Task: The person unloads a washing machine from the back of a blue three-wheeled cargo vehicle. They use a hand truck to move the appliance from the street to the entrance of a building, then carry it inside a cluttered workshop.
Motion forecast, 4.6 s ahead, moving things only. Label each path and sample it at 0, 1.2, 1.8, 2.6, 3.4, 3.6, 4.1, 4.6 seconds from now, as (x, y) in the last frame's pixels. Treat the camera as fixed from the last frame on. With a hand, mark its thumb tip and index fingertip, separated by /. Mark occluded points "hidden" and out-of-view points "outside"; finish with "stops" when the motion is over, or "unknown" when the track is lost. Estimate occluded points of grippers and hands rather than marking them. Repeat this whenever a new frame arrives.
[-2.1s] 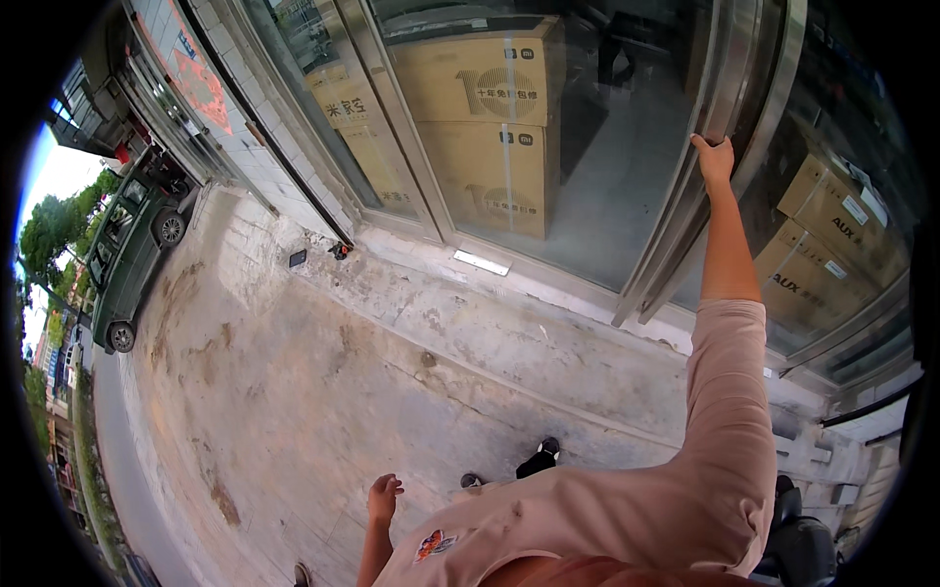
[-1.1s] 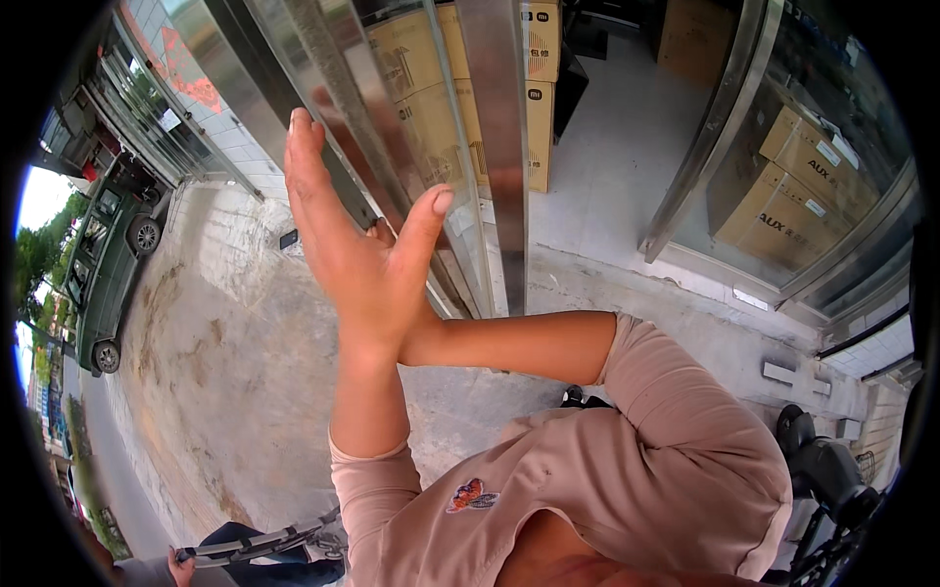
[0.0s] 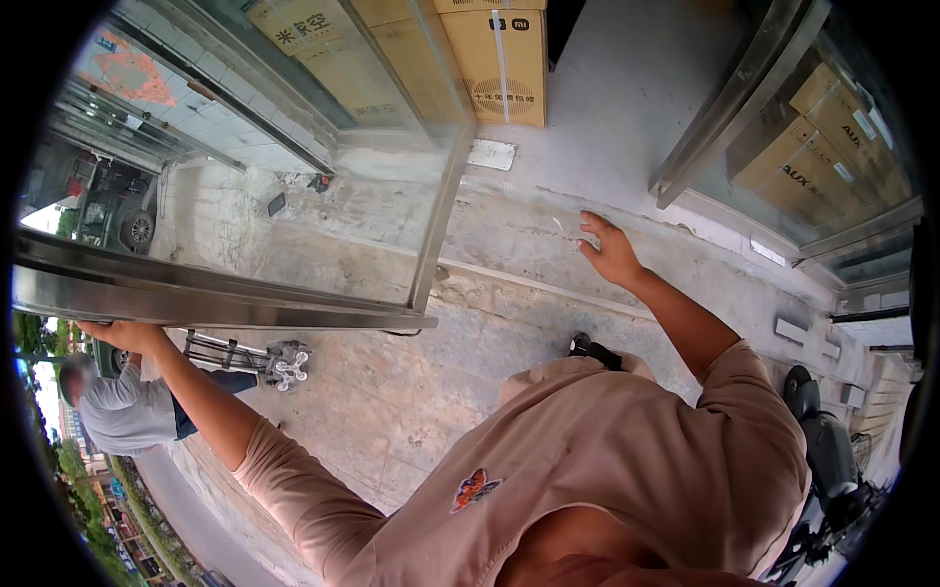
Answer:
steel-framed glass door: (272, 183) (384, 36) stops
steel-framed glass door: (808, 147) (862, 206) (889, 339) (909, 357) (901, 348) (889, 323) (889, 323) hidden
cigarette: (561, 229) hidden hidden hidden hidden hidden hidden (330, 473)
left hand: (112, 287)/(81, 313) (735, 134)/(739, 95) (854, 370)/(878, 352) (861, 456)/(872, 443) (846, 397)/(856, 383) (766, 323)/(765, 306) (540, 461)/(533, 445) (397, 524)/(386, 520)
right hand: (582, 243)/(585, 212) (849, 204)/(855, 212) (863, 440)/(864, 446) (884, 443)/(891, 446) (887, 442)/(892, 446) (851, 420)/(855, 422) (711, 363)/(707, 357) (339, 473)/(330, 468)

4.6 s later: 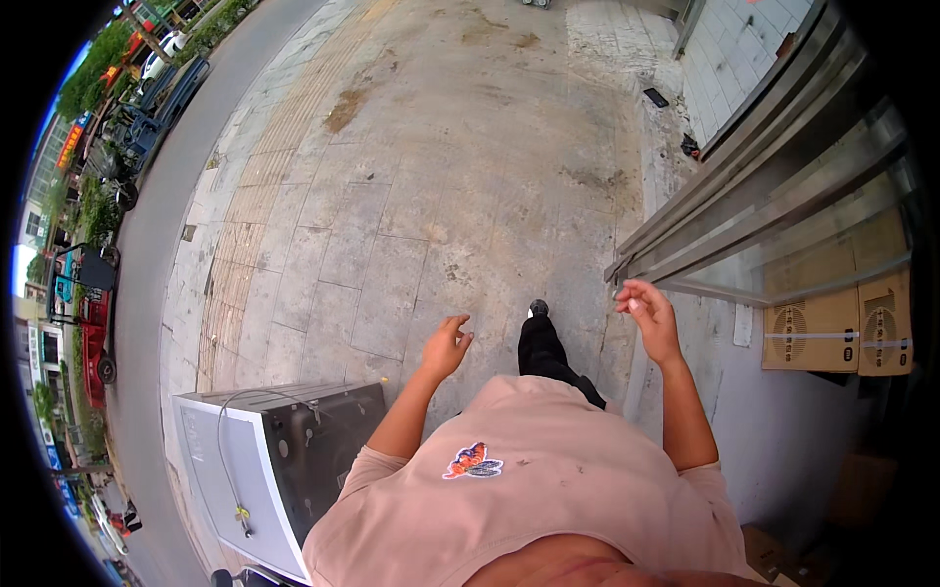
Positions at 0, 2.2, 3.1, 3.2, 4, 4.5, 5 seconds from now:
cigarette: (617, 288) hidden outside outside outside outside outside
left hand: (469, 337)/(466, 319) outside outside outside outside outside outside
right hand: (630, 306)/(625, 288) outside outside outside outside outside outside

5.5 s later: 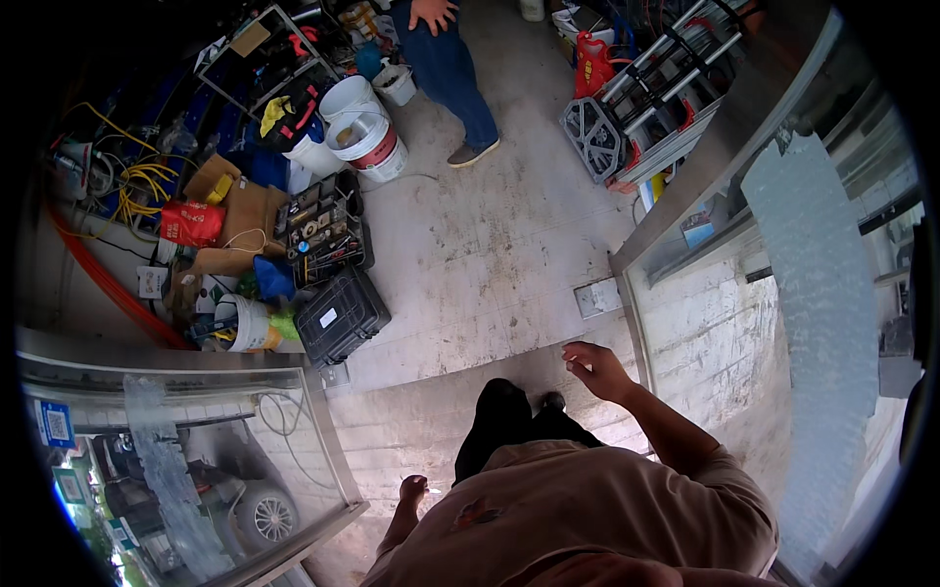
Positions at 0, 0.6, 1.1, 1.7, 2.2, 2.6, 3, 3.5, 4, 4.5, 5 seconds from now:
left hand: (431, 481)/(427, 478) (461, 181)/(464, 182) (547, 52)/(546, 53) (428, 50)/(425, 56) outside outside outside outside outside outside outside
right hand: (570, 366)/(565, 351) (591, 134)/(590, 124) (629, 23)/(629, 23) (580, 18)/(581, 20) outside outside outside outside outside outside outside

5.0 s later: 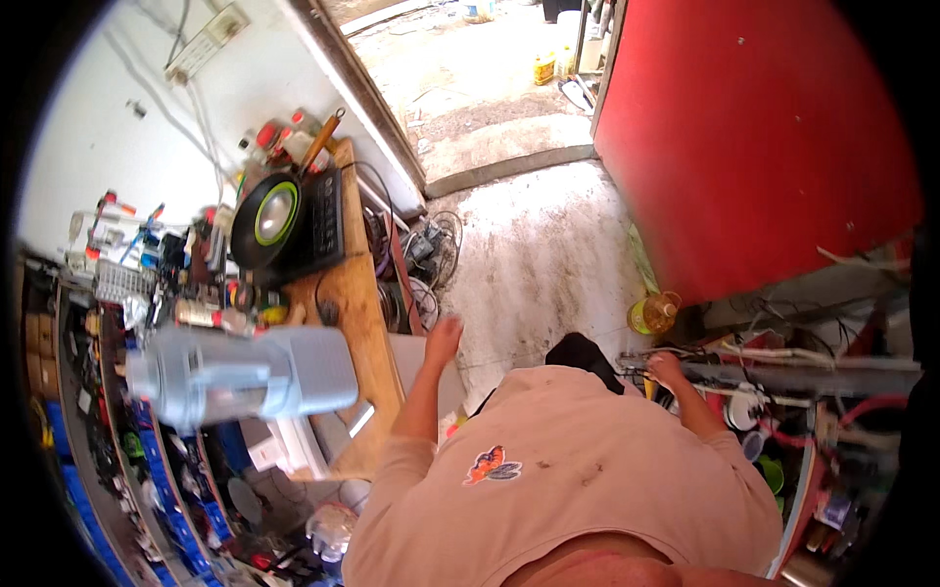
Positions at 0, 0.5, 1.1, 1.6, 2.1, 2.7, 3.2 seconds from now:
left hand: (461, 323)/(455, 316) (433, 198)/(430, 204) (413, 34)/(416, 36) outside outside outside outside
right hand: (649, 369)/(655, 369) (579, 108)/(580, 108) (535, 18)/(539, 22) outside outside outside outside

